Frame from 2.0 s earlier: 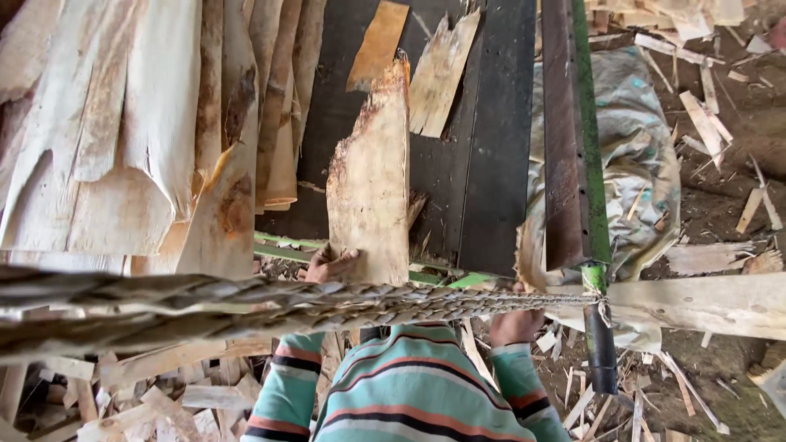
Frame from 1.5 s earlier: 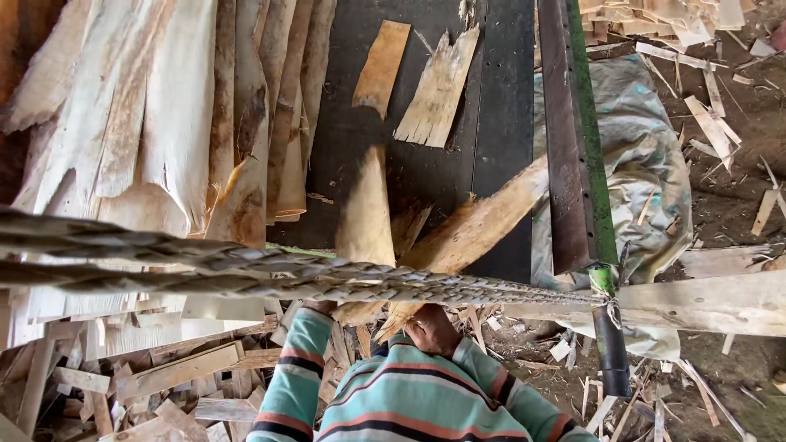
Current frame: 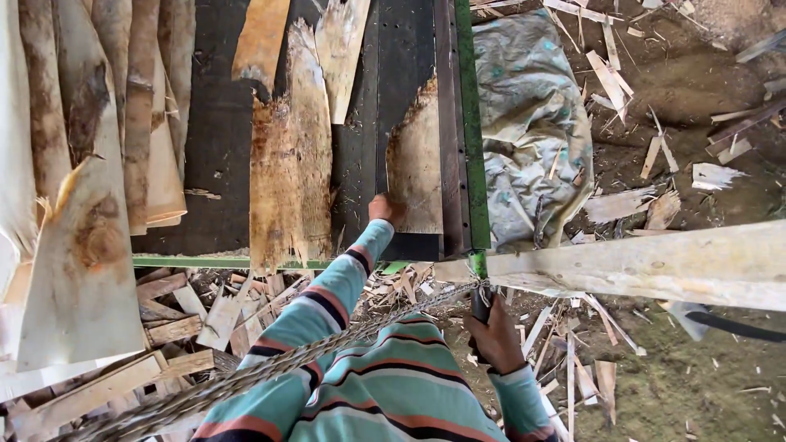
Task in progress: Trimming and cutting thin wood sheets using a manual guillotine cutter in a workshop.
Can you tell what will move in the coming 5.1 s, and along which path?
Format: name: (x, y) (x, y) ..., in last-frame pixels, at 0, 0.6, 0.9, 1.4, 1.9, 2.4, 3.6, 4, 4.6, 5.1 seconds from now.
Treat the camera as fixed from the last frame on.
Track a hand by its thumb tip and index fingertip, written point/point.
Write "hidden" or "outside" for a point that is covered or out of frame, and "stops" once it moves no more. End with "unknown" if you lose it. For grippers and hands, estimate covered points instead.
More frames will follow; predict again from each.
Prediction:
green guillotine blade arm with handle: (464, 147) (448, 153) (455, 156) (463, 150) (470, 146) (467, 148) (460, 155) (455, 148) (463, 150) (466, 146)
wide veneer sheet with jagged slanted end: (415, 166) (410, 165) (383, 192) (383, 195) (392, 188) (382, 184) (410, 164) (322, 153) hidden hidden
left hand: (401, 202)/(393, 203) (402, 204)/(392, 204) (356, 228)/(352, 221) (345, 195)/(343, 179) (357, 180)/(351, 160) (366, 215)/(362, 178) (386, 175)/(383, 180) (305, 184)/(310, 183) (306, 207)/(257, 194) (285, 199)/(282, 193)
right hand: (468, 318)/(482, 302) (444, 314)/(458, 300) (463, 327)/(478, 306) (471, 312)/(485, 295) (479, 307)/(501, 286) (470, 315)/(490, 300) (463, 314)/(475, 302) (453, 315)/(469, 304) (470, 320)/(489, 307) (470, 319)/(487, 313)

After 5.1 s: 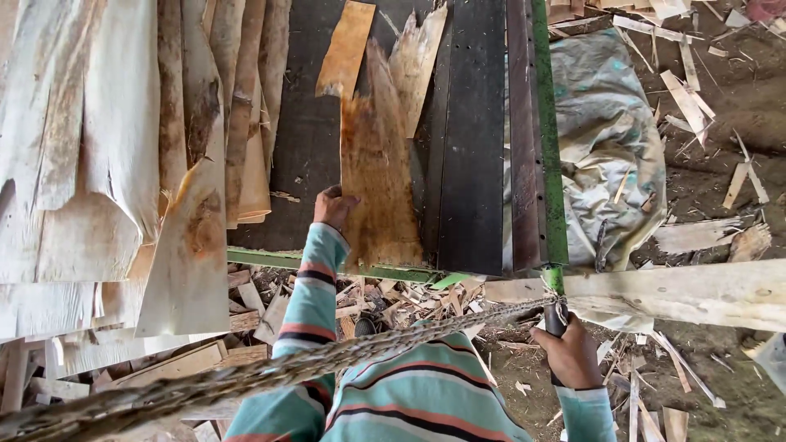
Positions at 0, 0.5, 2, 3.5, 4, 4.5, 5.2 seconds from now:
green guillotine blade arm with handle: (538, 160) (546, 161) (529, 151) (530, 156) (503, 175) (527, 168) (519, 174)
long stained veneer sheet: (379, 178) (455, 181) (429, 154) (471, 169) (466, 172) (385, 188) (399, 183)
left hand: (357, 202)/(354, 197) (425, 208)/(429, 195) (458, 197)/(435, 173) (450, 191)/(442, 182) (448, 197)/(438, 185) (423, 198)/(416, 196) (453, 203)/(440, 202)
right hand: (534, 330)/(552, 326) (540, 328)/(549, 314) (526, 323)/(541, 322) (530, 316)/(547, 305) (491, 325)/(508, 313) (526, 322)/(544, 313) (519, 318)/(528, 306)

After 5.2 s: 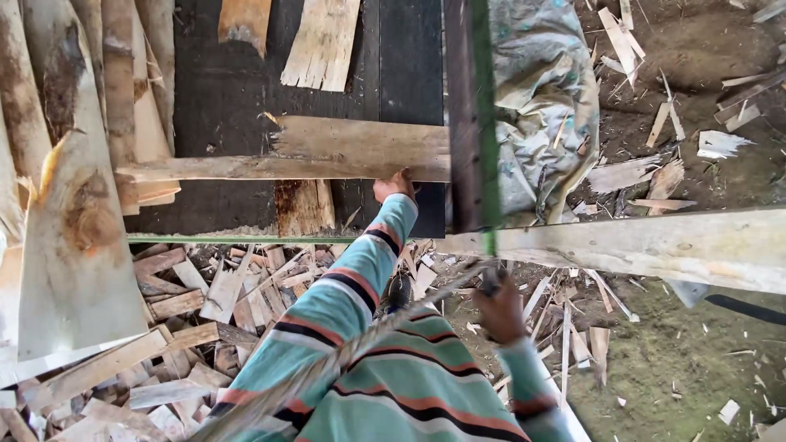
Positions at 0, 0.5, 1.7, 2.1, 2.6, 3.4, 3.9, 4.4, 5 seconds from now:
green guillotine blade arm with handle: (474, 135) (479, 120) (495, 134) (468, 129) (491, 128) (491, 137) (488, 133) (514, 129) (473, 133)
long stained veneer sheet: (344, 150) (319, 134) (378, 175) (388, 164) (350, 142) (374, 147) (373, 159) (378, 154) (345, 163)
left hand: (406, 170)/(393, 169) (381, 168)/(376, 162) (347, 163)/(339, 143) (351, 163)/(345, 146) (323, 163)/(324, 155) (321, 134)/(283, 118) (329, 183)/(306, 183) (337, 176)/(314, 170) (309, 182)/(288, 184)
right hand: (477, 290)/(487, 276) (473, 297)/(488, 289) (509, 305)/(530, 288) (467, 292)/(475, 281) (490, 305)/(504, 303) (486, 300)/(506, 292) (487, 298)/(503, 288) (529, 303)/(542, 285) (472, 309)/(477, 310)

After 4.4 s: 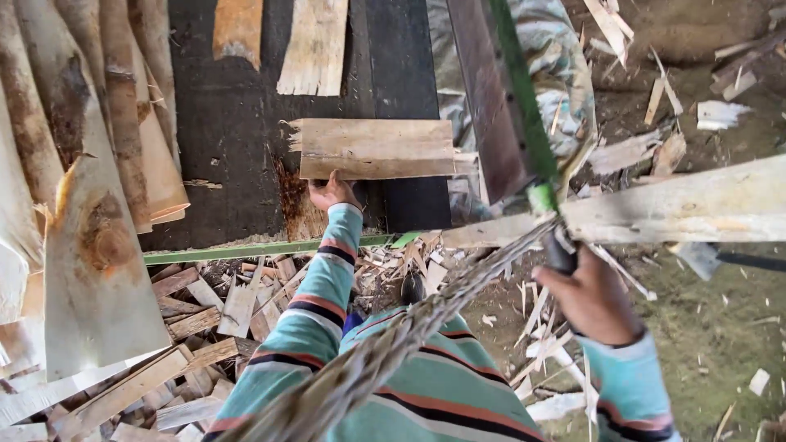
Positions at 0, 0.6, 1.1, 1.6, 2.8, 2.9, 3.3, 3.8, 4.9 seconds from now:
green guillotine blade arm with handle: (506, 110) (466, 119) (480, 95) (495, 71) hidden hidden (477, 113) (479, 116) (463, 121)
long stained veneer sheet: (376, 149) (344, 160) (336, 226) hidden hidden hidden hidden hidden hidden
pale cracked veneer piece: (314, 43) (314, 43) (314, 43) (314, 43) outside (400, 31) (428, 123) (424, 134) (406, 145)
left hand: (337, 172)/(314, 169) (311, 180)/(290, 184) (269, 234)/(266, 226) outside/(3, 219) (348, 84)/(346, 89) (357, 99)/(356, 101) (396, 187)/(393, 186) (407, 191)/(403, 195) (407, 205)/(398, 206)
right hand: (532, 277)/(544, 260) (477, 291)/(483, 293) unknown

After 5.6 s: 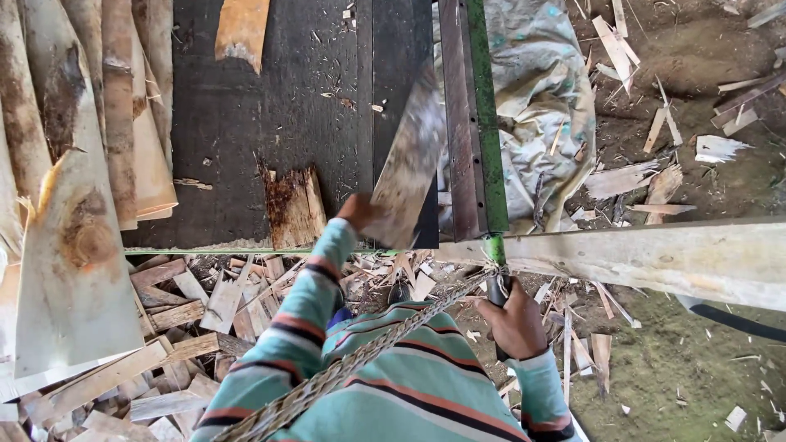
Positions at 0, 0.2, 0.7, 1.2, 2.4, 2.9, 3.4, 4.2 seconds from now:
green guillotine blade arm with handle: (474, 135) (472, 135) (509, 130) (459, 124) hidden hidden (462, 126) (472, 133)
pale cracked veneer piece: (409, 160) (383, 199) (395, 173) (360, 163) hidden hidden hidden hidden
orange veneer strip: (242, 28) (242, 28) (242, 28) (242, 28) (242, 28) (270, 20) (364, 117) (428, 139)
left hand: (383, 212)/(377, 200) (335, 218)/(334, 196) (343, 172)/(338, 151) (333, 180)/(322, 162) (272, 102)/(259, 94) (274, 87)/(267, 81) (332, 187)/(341, 188) (411, 201)/(402, 203)
right hand: (478, 300)/(496, 288) (475, 298)/(491, 280) (527, 298)/(549, 282) (455, 293)/(471, 286) unknown

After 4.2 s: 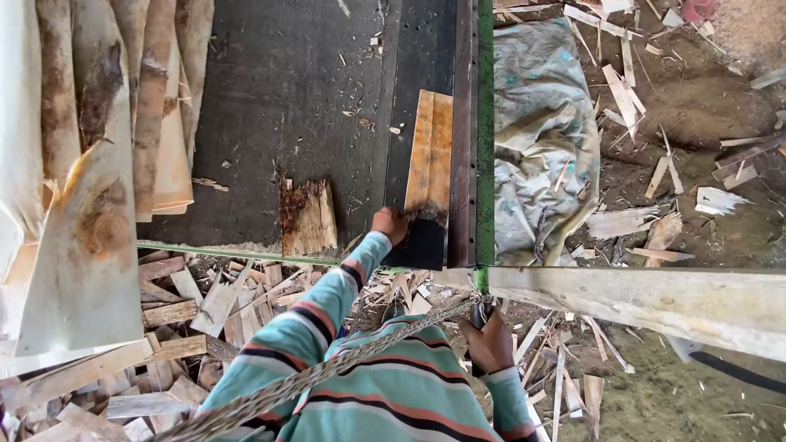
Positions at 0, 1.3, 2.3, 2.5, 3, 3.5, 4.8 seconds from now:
green guillotine blade arm with handle: (474, 153) (478, 160) (478, 158) (480, 165) (485, 172) (467, 174) (452, 185)
orange veneer strip: (430, 157) (385, 178) (396, 188) (380, 184) (385, 195) (385, 191) hidden
left hand: (409, 218)/(400, 219) (371, 207)/(360, 211) (369, 149)/(336, 127) (330, 150)/(315, 147) (333, 186)/(310, 187) (337, 185)/(310, 188) (8, 326)/outside
right hand: (461, 321)/(478, 315) (467, 317)/(481, 320) (468, 317)/(481, 317) (466, 317)/(482, 313) (482, 323)/(501, 313) (449, 318)/(466, 312) (469, 325)/(486, 322)

